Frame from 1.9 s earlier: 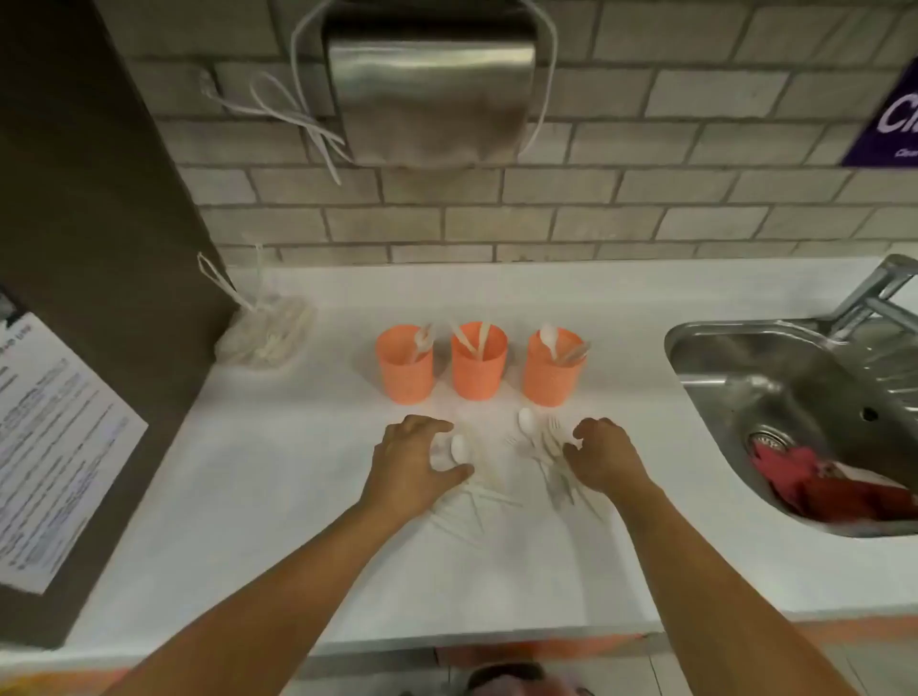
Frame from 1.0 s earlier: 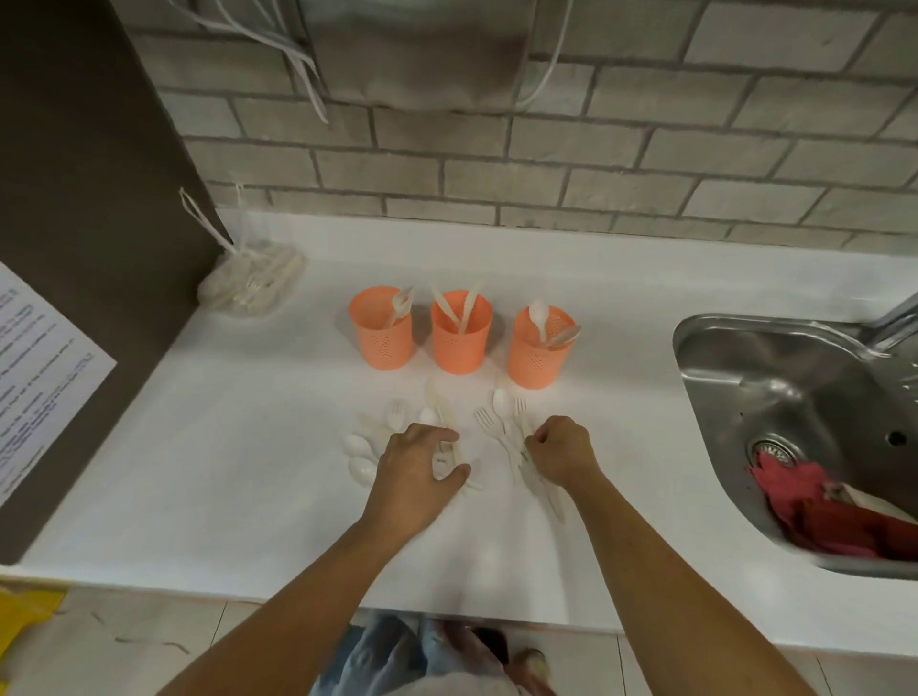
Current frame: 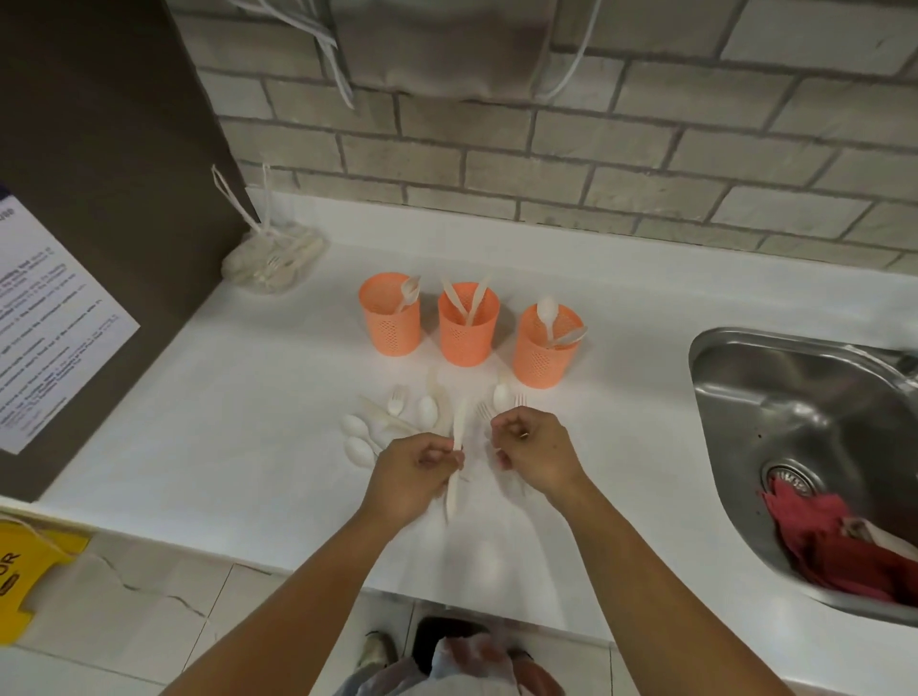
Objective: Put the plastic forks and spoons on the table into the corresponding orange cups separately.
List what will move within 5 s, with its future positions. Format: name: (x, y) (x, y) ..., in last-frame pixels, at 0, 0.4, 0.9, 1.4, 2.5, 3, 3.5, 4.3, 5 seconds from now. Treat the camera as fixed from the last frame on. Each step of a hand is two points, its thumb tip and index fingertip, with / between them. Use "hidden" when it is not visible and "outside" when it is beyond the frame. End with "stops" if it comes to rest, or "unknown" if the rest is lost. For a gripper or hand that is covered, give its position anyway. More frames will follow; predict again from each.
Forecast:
white plastic knife: (456, 456) (392, 447) (369, 447) (373, 440) (359, 419) (390, 381) (401, 364) (449, 270) (460, 295)
white plastic knife: hidden hidden (437, 411) (424, 403) (366, 420) (397, 382) (408, 364) (459, 276) (468, 292)
white plastic knife: hidden hidden hidden hidden (428, 403) (435, 405) (442, 407) (488, 270) (480, 298)
left hand: (459, 456)/(456, 452) (394, 441)/(395, 440) (370, 436)/(368, 432) (375, 436)/(374, 431) (366, 413)/(366, 410) (398, 375)/(395, 361) (410, 359)/(403, 347) (465, 270)/(453, 260) (478, 285)/(466, 252)
right hand: (505, 438)/(494, 434) (449, 430)/(459, 423) (453, 448)/(456, 442) (431, 419)/(426, 406) (441, 429)/(448, 421) (432, 432)/(441, 431) (452, 432)/(455, 406) (498, 265)/(490, 264) (498, 278)/(493, 274)

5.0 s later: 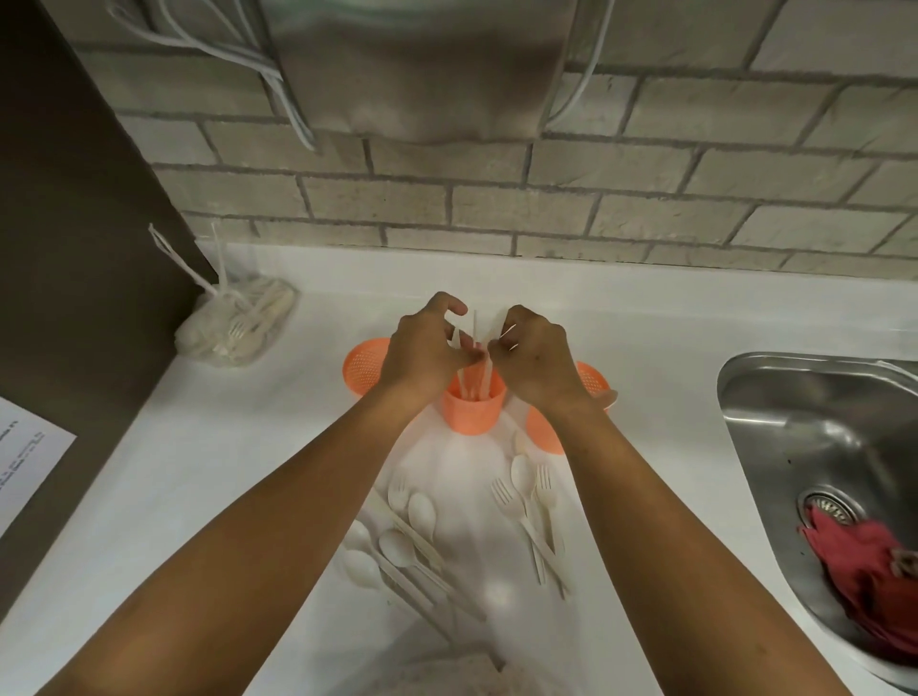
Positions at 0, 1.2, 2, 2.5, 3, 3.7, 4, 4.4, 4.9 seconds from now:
white plastic knife: (407, 531) (407, 531) (407, 531) (403, 520) (422, 462) (470, 444) (486, 375) (479, 359) hidden
white plastic knife: (534, 488) hidden hidden (515, 501) (485, 459) (477, 447) (495, 372) (486, 360) hidden
left hand: (485, 353)/(467, 313) (378, 496)/(369, 469) (404, 505)/(383, 475) (400, 500)/(375, 454) (421, 440)/(420, 427) (446, 423)/(436, 398) (425, 446)/(422, 424) (430, 501)/(426, 479) (404, 516)/(403, 491)
right hand: (508, 342)/(501, 339) (526, 523)/(524, 491) (514, 518)/(535, 487) (522, 488)/(520, 464) (488, 440)/(481, 439) (473, 422)/(472, 418) (514, 333)/(522, 345) (499, 324)/(500, 332) (486, 375)/(475, 355)

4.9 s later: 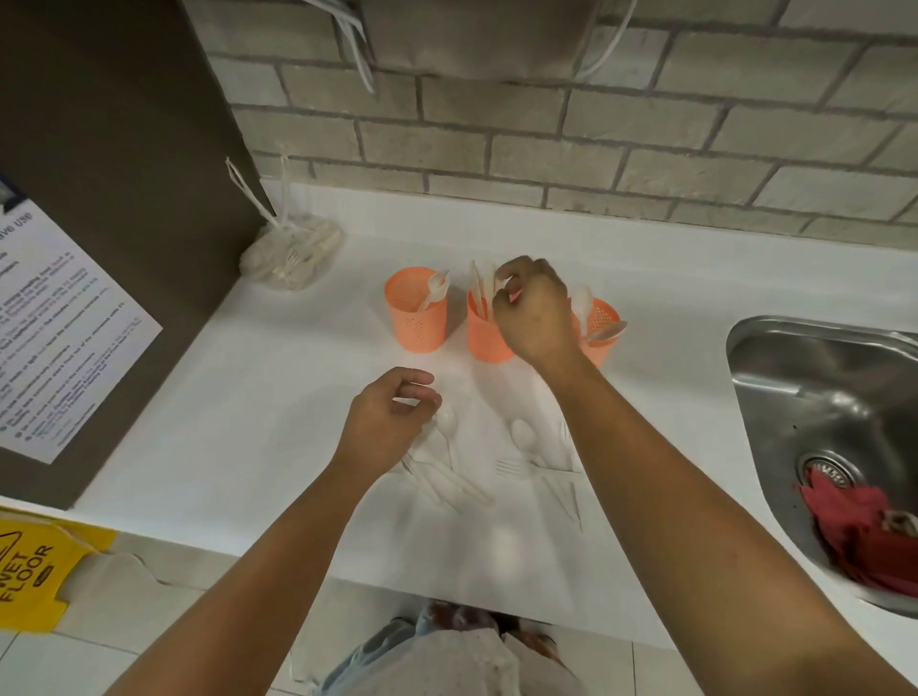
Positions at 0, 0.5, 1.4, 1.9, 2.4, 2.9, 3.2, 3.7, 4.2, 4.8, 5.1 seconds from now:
white plastic spoon: (449, 438) (449, 438) (412, 434) (417, 436) (429, 437) (447, 425) (460, 419) (401, 414) (340, 416) (380, 412) (419, 399)
white plastic spoon: (536, 456) (536, 456) (536, 456) (536, 456) (516, 442) (537, 395) (474, 428) (400, 416) (333, 417) (368, 413) (411, 401)
white plastic spoon: hidden hidden hidden hidden hidden hidden hidden hidden (425, 462) (461, 462) (487, 424)
left hand: (431, 403)/(431, 383) (385, 427)/(386, 411) (410, 403)/(414, 397) (413, 408)/(411, 404) (424, 408)/(424, 404) (442, 389)/(440, 383) (454, 378)/(455, 373) (410, 400)/(408, 380) (349, 401)/(351, 381) (386, 402)/(390, 386) (425, 390)/(426, 373)
right hand: (510, 294)/(502, 277) (452, 424)/(456, 414) (433, 415)/(442, 384) (535, 433)/(537, 413) (529, 430)/(531, 431) (547, 351)/(549, 350) (487, 384)/(488, 380) (441, 370)/(442, 369) (432, 457)/(439, 453) (461, 470)/(462, 455) (486, 403)/(469, 403)

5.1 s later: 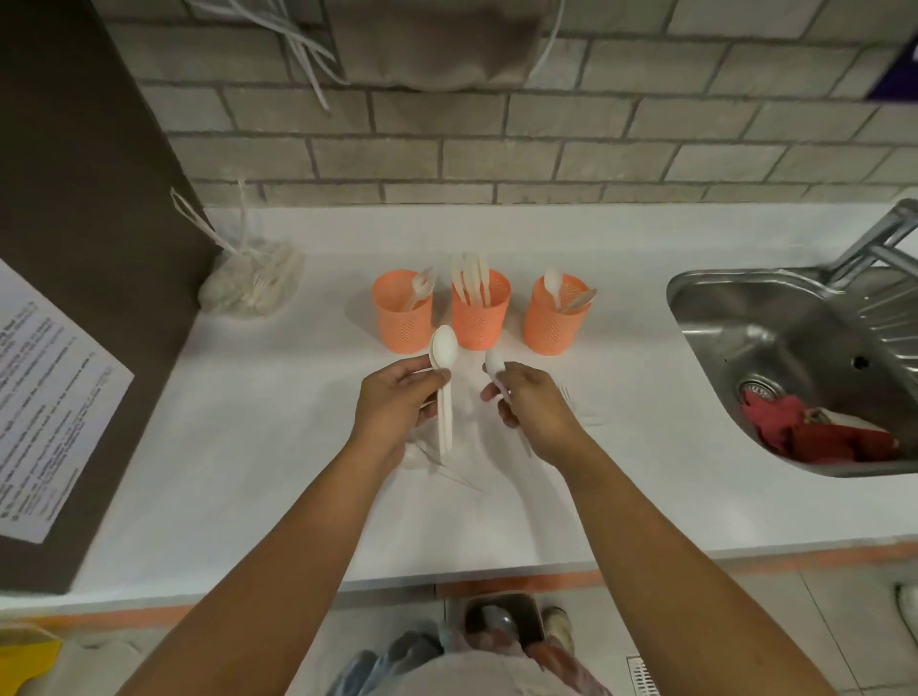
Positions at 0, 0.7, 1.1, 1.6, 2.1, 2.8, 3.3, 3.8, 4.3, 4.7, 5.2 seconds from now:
white plastic spoon: (443, 383) (564, 301) (584, 261) (568, 259) hidden hidden hidden hidden hidden hidden hidden
white plastic spoon: (448, 380) (568, 301) (589, 262) (571, 259) hidden hidden hidden hidden hidden hidden hidden
white plastic spoon: (506, 395) (596, 299) (601, 253) (584, 257) hidden hidden hidden hidden hidden hidden hidden
white plastic fork: (545, 429) (545, 429) (545, 429) (545, 429) (545, 429) (545, 429) (528, 397) (506, 419) (474, 430) (451, 425) (412, 413)
white plastic fork: (580, 425) (580, 425) (580, 425) (580, 425) (580, 425) (580, 425) (573, 419) (566, 412) (558, 404) (471, 412) (424, 403)
left hand: (447, 374)/(442, 360) (570, 281)/(568, 241) (588, 234)/(582, 219) (555, 230)/(556, 220) (556, 265)/(556, 242) (522, 357)/(526, 341) (499, 396)/(502, 391) (502, 384)/(509, 396) (480, 401)/(483, 409) (453, 397)/(458, 405) (416, 389)/(421, 397)
right hand: (502, 375)/(485, 381) (589, 269)/(585, 245) (598, 226)/(591, 228) (594, 232)/(584, 221) (584, 264)/(573, 254) (560, 386)/(554, 376) (552, 394)/(555, 393) (561, 395)/(568, 392) (565, 410)/(566, 408) (462, 406)/(468, 407) (416, 401)/(427, 406)

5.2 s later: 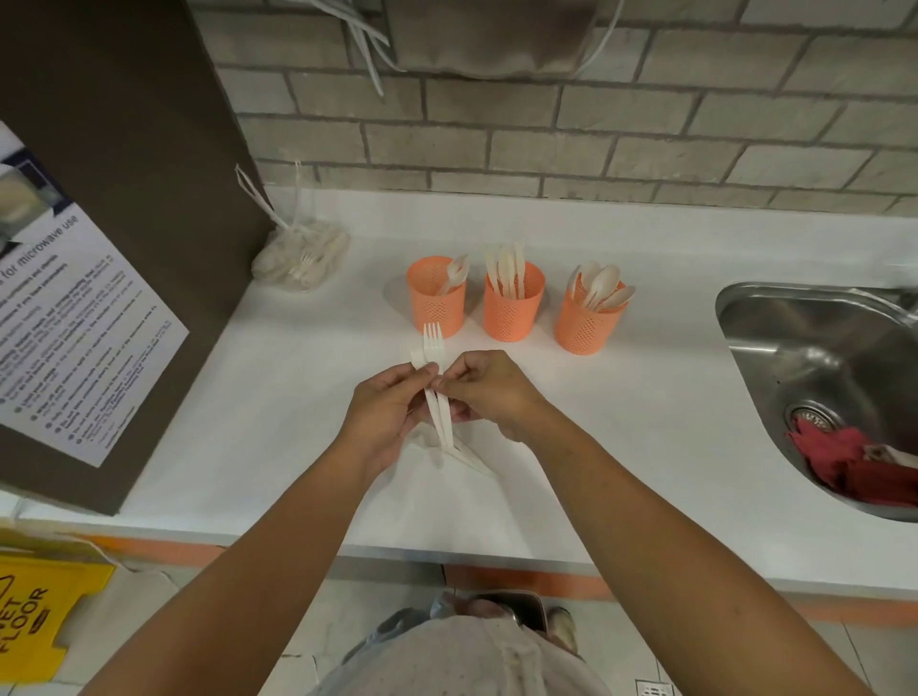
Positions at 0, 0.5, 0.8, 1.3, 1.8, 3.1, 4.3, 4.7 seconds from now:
pair of white plastic spoons: (452, 448) (452, 448) (452, 448) (452, 448) (452, 448) (442, 433) (468, 412) (558, 304)
white plastic fork: (430, 395) (382, 391) (383, 401) (393, 406) (416, 384) (385, 388) (397, 404) (443, 339)
white plastic fork: (440, 385) (396, 376) (396, 386) (405, 392) (427, 382) (394, 373) (409, 392) (455, 332)
white plastic fork: hidden (467, 396) (465, 395) (478, 349) (447, 354) (388, 374) (404, 392) (452, 333)
left hand: (434, 370)/(439, 380) (389, 367)/(392, 367) (389, 379)/(390, 374) (399, 384)/(401, 382) (424, 371)/(424, 369) (391, 367)/(388, 361) (406, 382)/(402, 375) (459, 324)/(453, 312)
right hand: (433, 382)/(444, 389) (479, 398)/(484, 406) (457, 413)/(466, 405) (476, 365)/(478, 371) (462, 370)/(467, 376) (455, 431)/(460, 433) (484, 425)/(480, 417) (551, 324)/(561, 315)

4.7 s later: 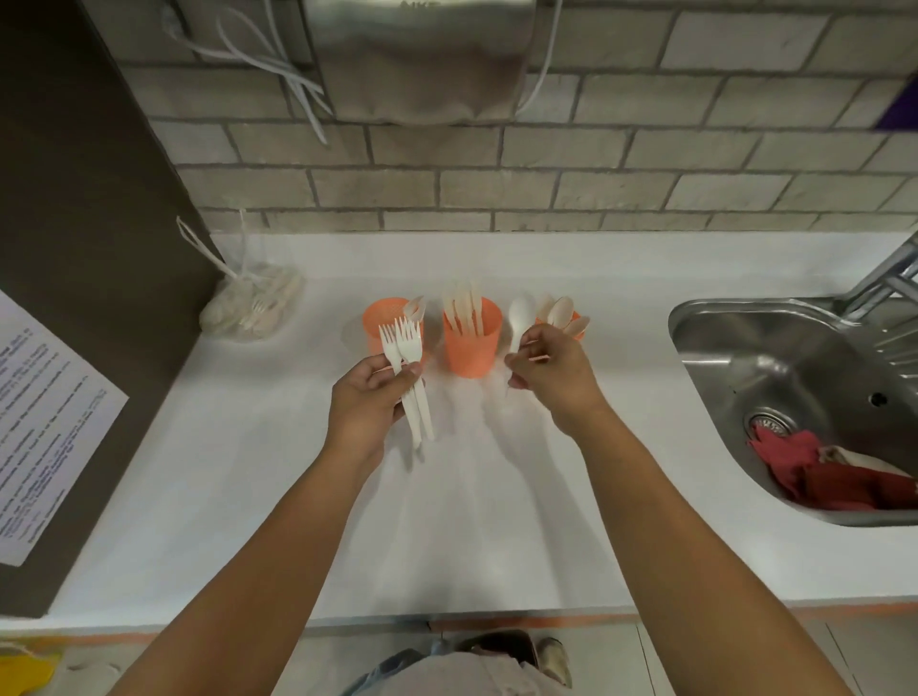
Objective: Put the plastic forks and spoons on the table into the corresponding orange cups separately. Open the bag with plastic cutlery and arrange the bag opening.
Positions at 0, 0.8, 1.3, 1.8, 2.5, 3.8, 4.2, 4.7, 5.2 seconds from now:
clear plastic bag of cutlery: (251, 303) (251, 303) (251, 303) (251, 303) (251, 303) (253, 344) (315, 437) (523, 507) (529, 487)
pair of white plastic spoons: (516, 342) (559, 318) hidden hidden hidden hidden hidden hidden hidden
white plastic fork: (403, 385) (440, 337) (421, 317) (393, 283) hidden (376, 320) stops
white plastic fork: (416, 376) (452, 328) (433, 314) (397, 279) hidden (396, 316) stops
white plastic fork: (412, 379) (449, 330) (441, 303) (404, 269) hidden (408, 321) stops
left hand: (418, 370)/(411, 357) (462, 313)/(450, 300) (441, 302)/(440, 287) (388, 258)/(383, 248) (288, 265)/(271, 260) (265, 371)/(260, 346) (321, 493)/(311, 451) (512, 544)/(538, 505) (518, 476)/(508, 459)
right hand: (511, 362)/(520, 354) (577, 283)/(579, 268) (446, 267)/(445, 264) (418, 233)/(411, 229) (379, 292)/(362, 282) (339, 401)/(326, 393) (378, 426)/(365, 417) (528, 501)/(520, 483) (541, 467)/(527, 458)

